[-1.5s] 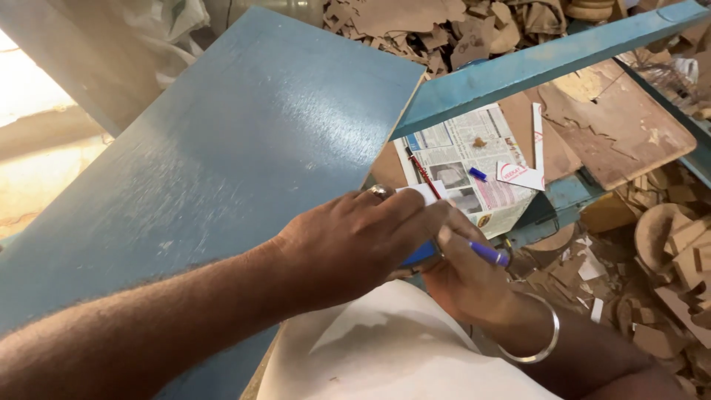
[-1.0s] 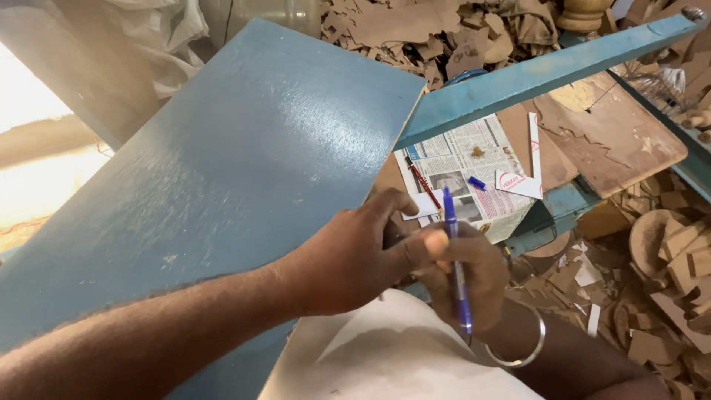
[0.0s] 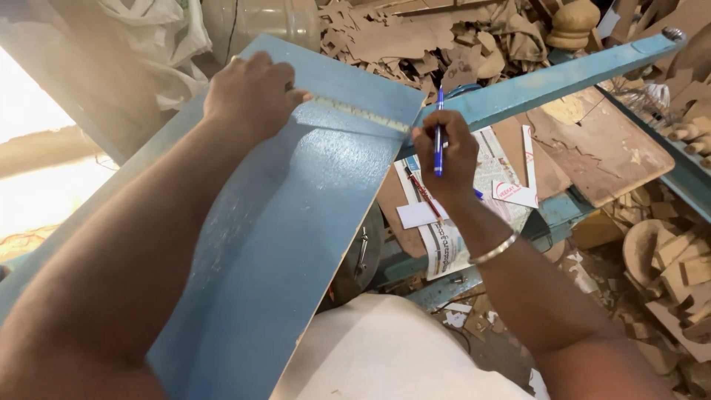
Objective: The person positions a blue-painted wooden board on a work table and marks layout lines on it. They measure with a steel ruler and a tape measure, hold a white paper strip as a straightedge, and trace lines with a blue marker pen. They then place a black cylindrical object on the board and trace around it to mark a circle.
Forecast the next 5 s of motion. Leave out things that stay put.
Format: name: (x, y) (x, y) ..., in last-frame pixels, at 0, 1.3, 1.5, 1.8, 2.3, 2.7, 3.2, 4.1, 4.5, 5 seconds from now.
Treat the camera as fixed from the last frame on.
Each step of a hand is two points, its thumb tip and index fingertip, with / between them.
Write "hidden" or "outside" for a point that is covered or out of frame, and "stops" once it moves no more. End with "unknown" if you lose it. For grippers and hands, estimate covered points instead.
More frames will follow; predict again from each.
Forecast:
blue marker pen: (439, 133) (430, 99) (432, 100) (431, 101) (427, 103) (427, 103) (427, 102) (444, 152) (410, 200) (401, 194)
blue tape measure: (322, 101) (332, 83) (334, 85) (335, 87) (333, 87) (333, 86) (332, 83) (315, 104) (277, 162) (277, 165)
left hand: (308, 94)/(285, 87) (324, 82)/(306, 74) (325, 82)/(307, 74) (327, 82)/(309, 75) (326, 83)/(308, 76) (326, 83)/(308, 75) (325, 81)/(307, 74) (309, 101)/(292, 92) (267, 153)/(253, 148) (262, 163)/(247, 153)
right hand: (418, 128)/(430, 123) (403, 97)/(399, 91) (404, 101)/(400, 95) (403, 102)/(399, 99) (400, 104)/(397, 101) (399, 104)/(397, 101) (399, 103)/(397, 101) (411, 144)/(414, 132) (380, 194)/(380, 186) (370, 187)/(369, 177)

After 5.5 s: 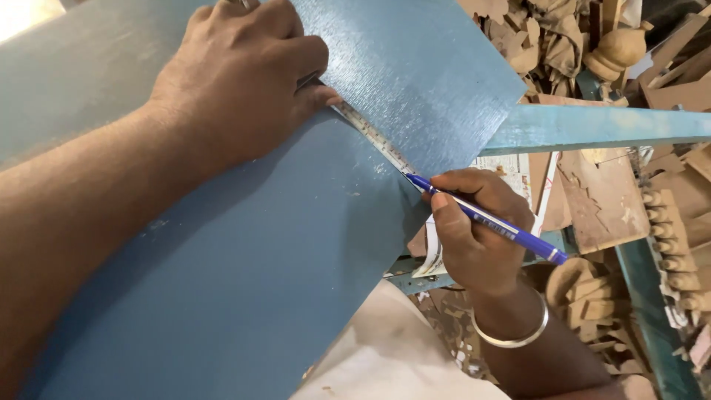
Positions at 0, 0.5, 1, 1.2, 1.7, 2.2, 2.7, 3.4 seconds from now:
blue painted wooden board: (233, 211) (233, 211) (233, 211) (233, 211) (233, 211) (233, 211) (233, 211) (163, 140)
blue marker pen: (487, 219) (479, 224) (477, 227) (478, 226) (493, 228) (482, 235) (513, 309) (533, 182)
blue tape measure: (344, 110) (323, 108) (331, 105) (337, 104) (355, 111) (414, 103) (585, 332) (525, 220)
left hand: (338, 100)/(314, 74) (334, 107)/(307, 80) (332, 104)/(311, 78) (336, 104)/(313, 75) (339, 100)/(317, 74) (392, 122)/(358, 73) (558, 365)/(524, 214) (215, 356)/(192, 279)
right hand: (441, 192)/(441, 182) (435, 192)/(435, 183) (433, 195)/(433, 186) (434, 195)/(433, 188) (452, 198)/(453, 184) (445, 198)/(467, 192) (473, 313)/(492, 273) (503, 168)/(534, 151)

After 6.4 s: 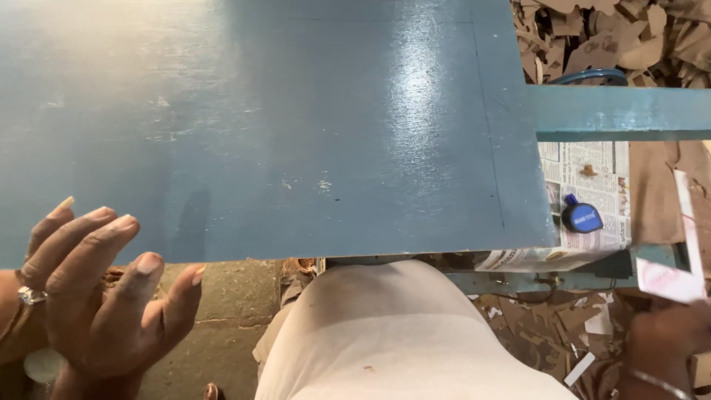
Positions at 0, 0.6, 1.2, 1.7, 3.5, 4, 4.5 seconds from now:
blue marker pen: hidden (653, 213) (609, 229) (599, 221) hidden hidden (585, 228)
white L-shaped straightedge with red print: hidden (544, 199) (470, 200) (469, 138) (398, 132) (395, 132) (445, 171)
left hand: (196, 270)/(154, 257) (357, 282)/(345, 257) (375, 256)/(383, 229) (362, 244)/(369, 226) (367, 232)/(370, 211) (366, 231)/(369, 211) (348, 246)/(369, 225)

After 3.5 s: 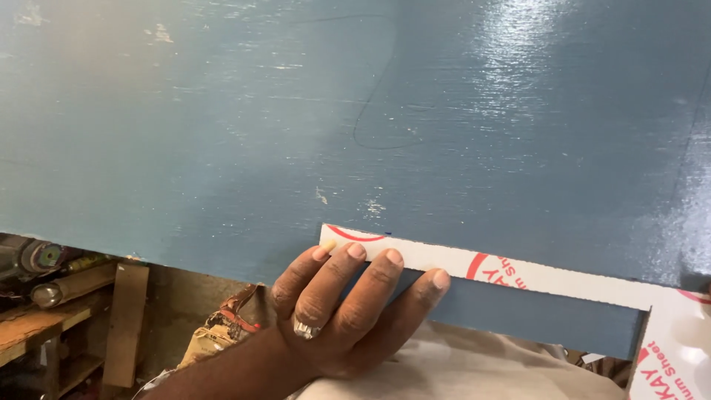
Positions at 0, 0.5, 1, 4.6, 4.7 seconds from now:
blue marker pen: hidden hidden outside (683, 206) (615, 213)
white L-shaped straightedge with red print: (544, 279) (540, 278) (559, 285) (592, 325) (592, 329)
left hand: (427, 287)/(438, 273) (425, 286)/(435, 272) (397, 292)/(432, 283) (425, 299)/(484, 289) (432, 305)/(479, 293)

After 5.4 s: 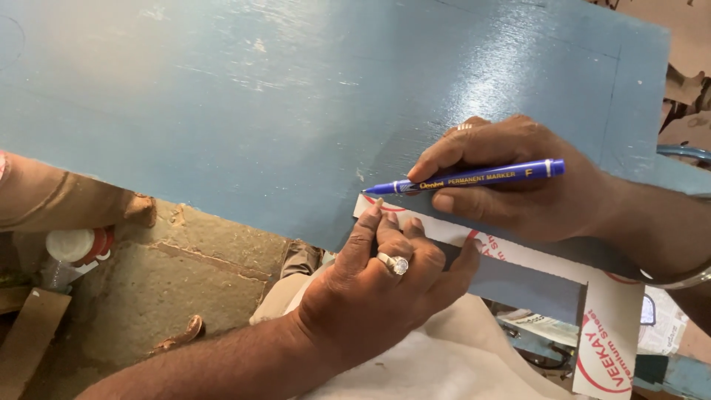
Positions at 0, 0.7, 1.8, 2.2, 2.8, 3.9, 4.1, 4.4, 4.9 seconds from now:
blue marker pen: (467, 179) (506, 176) outside (609, 163) (423, 115) (614, 296) (625, 319) (628, 321) outside
white L-shaped straightedge with red print: (539, 259) (543, 255) (507, 249) (519, 245) (530, 275) (505, 276) (550, 295) (635, 321) outside
left hand: (431, 264)/(470, 233) (430, 259)/(470, 232) (399, 247)/(451, 223) (415, 261)/(454, 228) (420, 270)/(455, 234) (410, 263)/(454, 234) (413, 261)/(463, 232) (413, 252)/(468, 238) (390, 250)/(378, 209)
right hand: (438, 209)/(416, 180) (473, 212)/(451, 188) (680, 247)/(646, 232) (585, 211)/(574, 201) (405, 160)/(411, 157) (579, 362)/(559, 278) outside/(589, 294) (564, 387)/(604, 303) outside

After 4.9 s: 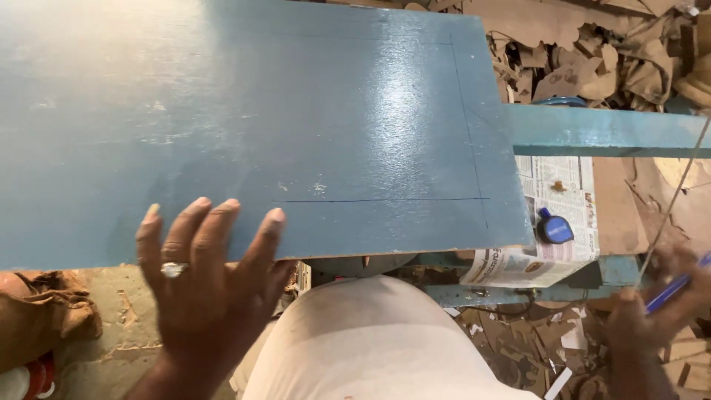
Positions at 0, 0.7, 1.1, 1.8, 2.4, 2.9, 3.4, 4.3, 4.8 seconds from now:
blue marker pen: (678, 284) (625, 239) (613, 223) (543, 256) (508, 289) (501, 299) (570, 286) hidden hidden
white L-shaped straightedge with red print: (667, 222) (627, 222) (644, 228) (644, 228) (644, 228) (644, 228) (644, 228) hidden hidden
black cylindrical tube: hidden hidden (359, 226) (359, 226) (358, 236) (369, 308) (343, 196) (324, 227) (323, 226)
left hand: (301, 249)/(270, 215) (266, 252)/(227, 205) (256, 277)/(226, 249) (349, 257)/(339, 213) (358, 253)/(352, 209) (344, 334)/(360, 274) (313, 226)/(300, 139) (342, 246)/(331, 162) (343, 247)/(329, 163)
right hand: (623, 285)/(675, 267) (583, 242)/(626, 232) (571, 231)/(614, 221) (523, 252)/(538, 245) (488, 285)/(499, 278) (478, 295)/(490, 286) (537, 276)/(555, 261) unknown

